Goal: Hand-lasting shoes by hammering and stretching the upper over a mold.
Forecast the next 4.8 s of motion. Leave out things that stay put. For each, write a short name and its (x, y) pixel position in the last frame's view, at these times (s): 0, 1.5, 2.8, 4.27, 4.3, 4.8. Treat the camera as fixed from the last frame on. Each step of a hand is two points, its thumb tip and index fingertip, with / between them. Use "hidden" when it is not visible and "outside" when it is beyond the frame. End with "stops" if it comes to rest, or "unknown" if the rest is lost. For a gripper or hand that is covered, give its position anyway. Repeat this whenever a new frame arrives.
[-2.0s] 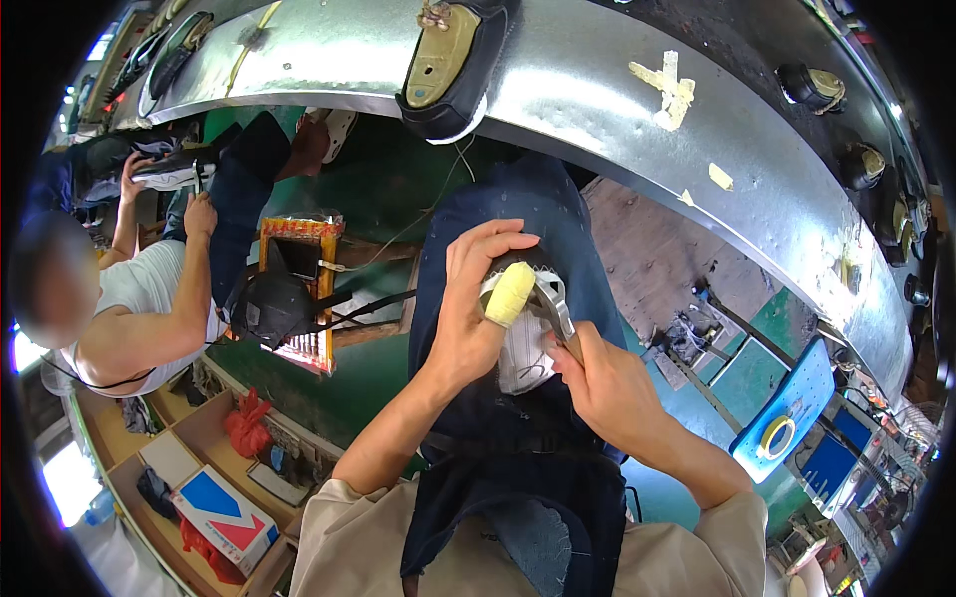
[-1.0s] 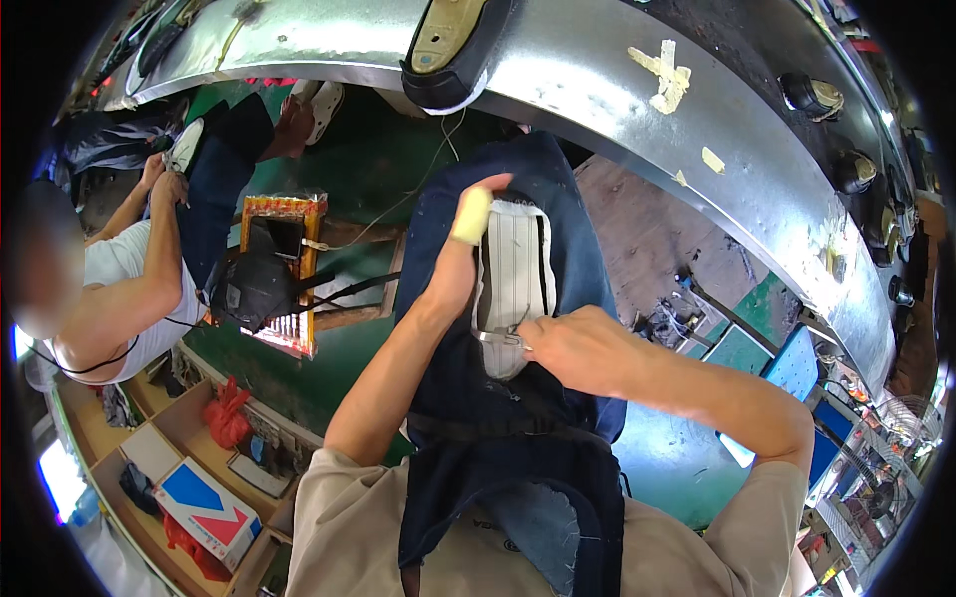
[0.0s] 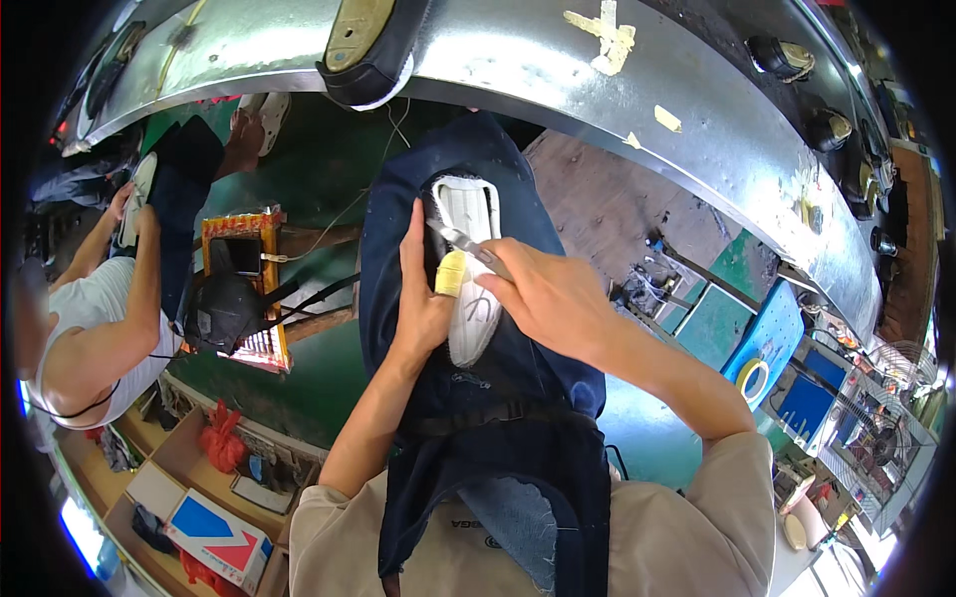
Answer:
metal lasting pliers: (475, 249) (482, 277) (512, 246) (479, 312) (478, 312) (497, 332)
black leather shoe on a last: (469, 269) (482, 251) (479, 249) (464, 256) stops
left hand: (460, 262)/(417, 203) (483, 310)/(438, 258) (421, 218)/(462, 211) (440, 270)/(423, 229) (437, 271)/(418, 231) (454, 290)/(410, 235)
right hand: (482, 281)/(500, 263) (495, 301)/(520, 285) (518, 278)/(539, 276) (495, 328)/(510, 308) (493, 327)/(507, 307) (509, 345)/(530, 337)

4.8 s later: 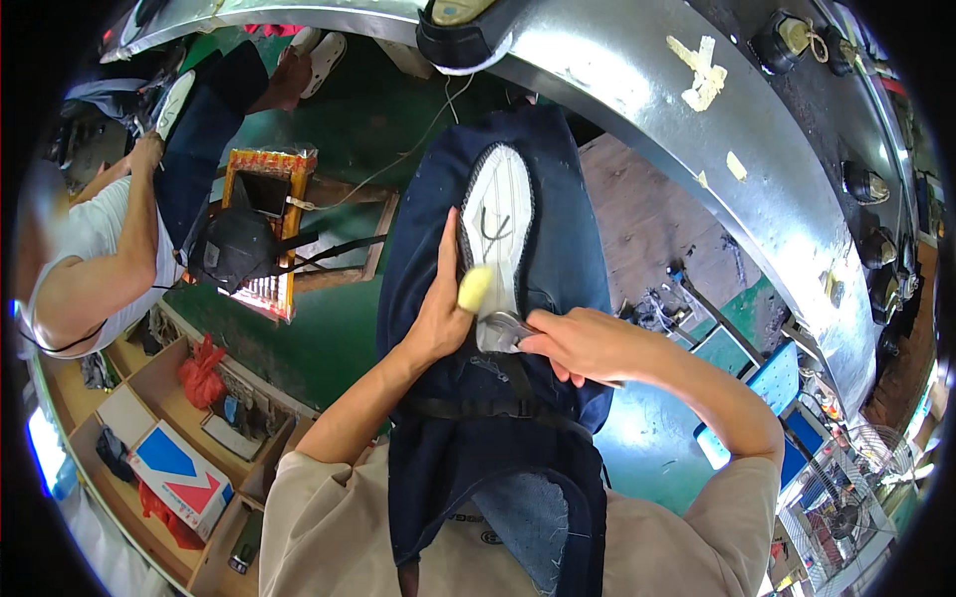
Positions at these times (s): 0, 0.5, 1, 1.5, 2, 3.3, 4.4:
metal lasting pliers: (518, 328) (523, 263) (509, 270) (519, 207) (594, 215) (746, 159) (746, 159)
black leather shoe on a last: (497, 243) (508, 245) (509, 234) (513, 259) (480, 261) (592, 227) (871, 191)
black leather shoe on a last: (466, 27) (466, 27) (466, 27) (466, 27) (466, 27) (466, 27) outside
left hand: (484, 276)/(451, 210) (484, 239)/(469, 193) (475, 231)/(476, 203) (534, 256)/(509, 202) (435, 214)/(500, 219) (543, 270)/(527, 200) (477, 160)/(460, 110)
right hand: (527, 344)/(548, 339) (532, 277)/(534, 273) (511, 276)/(494, 283) (537, 234)/(556, 223) (590, 237)/(586, 234) (565, 316)/(593, 233) (515, 59)/(599, 1)

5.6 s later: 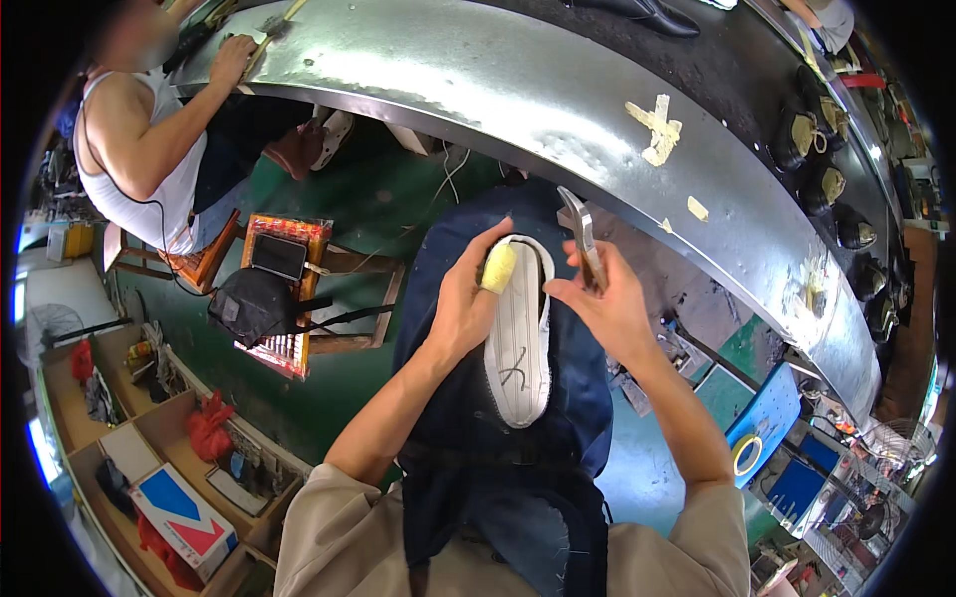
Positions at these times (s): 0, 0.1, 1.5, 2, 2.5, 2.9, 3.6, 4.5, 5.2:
metal lasting pliers: (584, 242) (595, 231) (549, 280) (531, 275) (548, 240) (549, 310) (568, 281) (492, 328) (511, 345)
black leather shoe on a last: (518, 328) (525, 329) (497, 304) (479, 310) (486, 307) (497, 393) (495, 290) (516, 292) (497, 307)
left hand: (495, 273)/(501, 226) (491, 266)/(514, 227) (493, 259)/(497, 221) (483, 250)/(492, 216) (491, 263)/(486, 214) (528, 486)/(457, 317) (489, 265)/(466, 209) (465, 272)/(464, 231) (472, 302)/(504, 311)
right hand: (555, 276)/(574, 260) (561, 265)/(574, 255) (538, 296)/(513, 305) (515, 313)/(528, 313) (531, 279)/(541, 282) (525, 428)/(516, 332) (558, 301)/(556, 301) (530, 350)/(544, 336) (510, 367)/(522, 373)

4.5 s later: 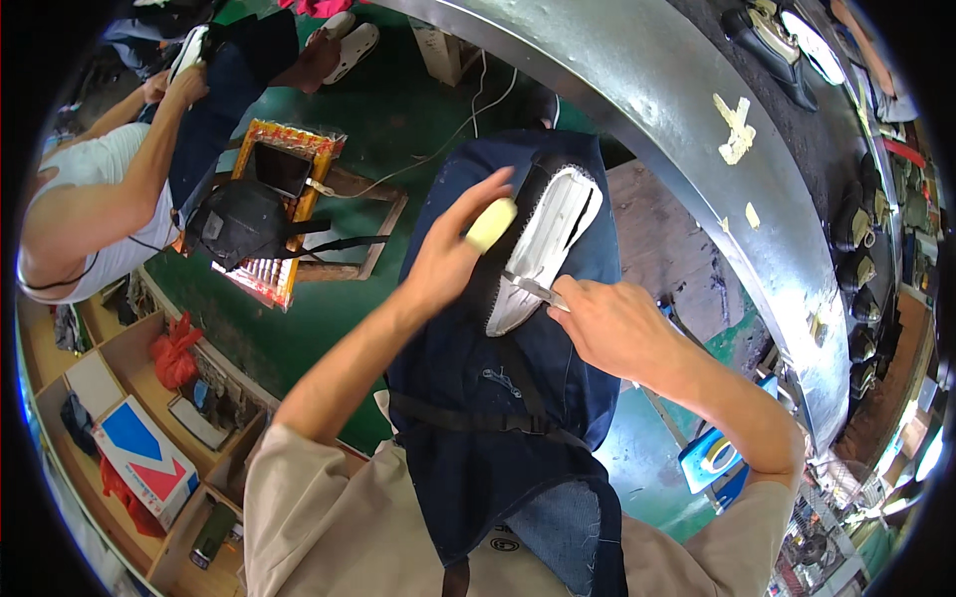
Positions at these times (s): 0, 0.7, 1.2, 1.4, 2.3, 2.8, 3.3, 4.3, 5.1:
metal lasting pliers: (539, 293) (545, 310) (560, 313) (586, 274) (560, 239) (559, 219) (587, 227) (576, 252) (553, 277)
black leather shoe on a last: (541, 246) (515, 258) (526, 248) (529, 257) (536, 263) (524, 260) (456, 327) (528, 258) (541, 269)
left hand: (502, 218)/(505, 172) (498, 251)/(525, 264) (493, 279)/(485, 254) (505, 294)/(484, 240) (528, 246)/(513, 180) (529, 252)/(501, 177) (394, 342)/(399, 298) (531, 187)/(546, 184) (508, 245)/(513, 204)
right hand: (558, 315)/(574, 303) (529, 328)/(538, 336) (557, 333)/(564, 352) (584, 303)/(595, 299) (558, 261)/(574, 244) (554, 240)/(572, 239) (575, 250)/(584, 260) (566, 279)/(572, 288) (574, 298)/(588, 294)

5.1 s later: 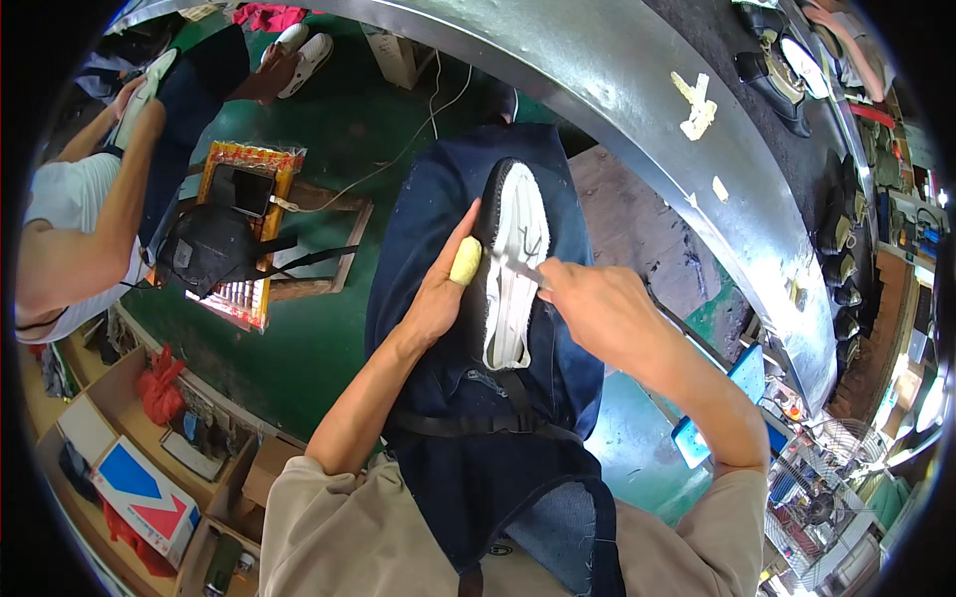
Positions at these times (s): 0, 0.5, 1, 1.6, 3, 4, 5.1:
metal lasting pliers: (523, 270) (512, 294) (546, 284) (522, 336) (527, 288) (732, 196) (749, 183)
black leather shoe on a last: (511, 264) (489, 259) (504, 260) (488, 263) (490, 259) (483, 245) (813, 156)
left hand: (475, 243)/(477, 202) (483, 261)/(457, 196) (491, 263)/(470, 213) (492, 301)/(449, 217) (480, 223)/(484, 190) (459, 201)/(502, 219) (505, 115)/(502, 61)
right hand: (546, 290)/(560, 284) (502, 309)/(518, 305) (557, 307)/(552, 303) (531, 366)/(554, 357) (525, 295)/(505, 303) (720, 209)/(725, 200) (802, 215)/(798, 207)

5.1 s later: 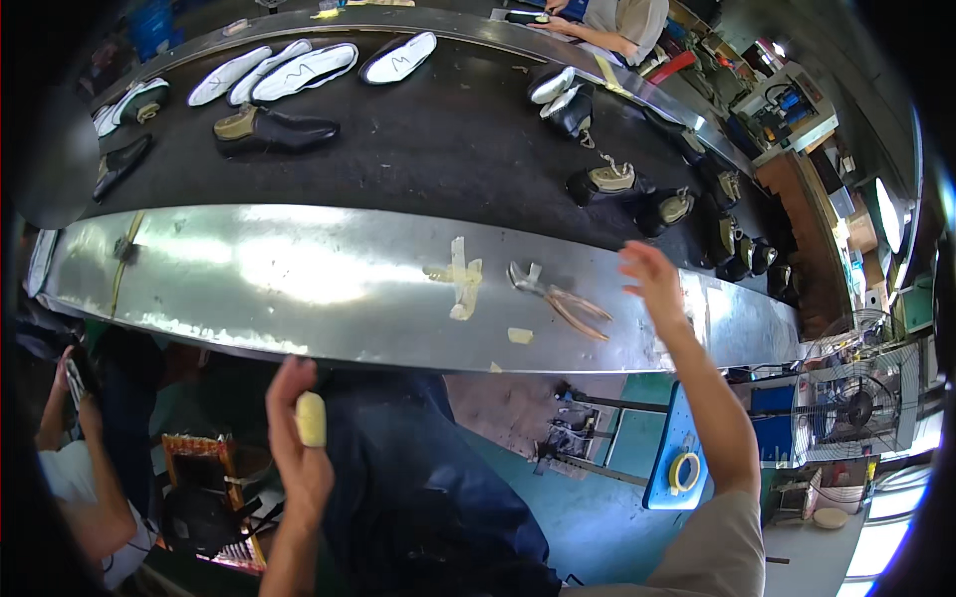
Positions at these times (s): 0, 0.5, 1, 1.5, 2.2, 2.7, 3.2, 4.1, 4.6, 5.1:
metal lasting pliers: (557, 298) (557, 298) (557, 298) (557, 298) (557, 298) (557, 298) (557, 298) (422, 427) (429, 476) (430, 460)
black leather shoe on a last: (550, 84) (547, 82) (518, 91) (294, 277) stops
black leather shoe on a last: (569, 110) (569, 110) (569, 110) (569, 110) (525, 141) (398, 458) (372, 509) (411, 493) stops
left hand: (315, 402)/(297, 356) (216, 275)/(213, 224) (216, 273)/(212, 226) (210, 280)/(208, 229) (222, 258)/(215, 225) (362, 442)/(431, 443) (303, 488)/(353, 451) (383, 462)/(380, 420) (380, 448)/(366, 420) (388, 455)/(376, 418)
right hand: (640, 253)/(636, 244) (540, 111)/(554, 110) (538, 113)/(553, 132) (438, 103)/(448, 101) (548, 183)/(525, 134) (457, 533)/(420, 551) (546, 306)/(550, 273) (421, 428)/(431, 420) (434, 479)/(422, 483) (431, 479)/(443, 471)

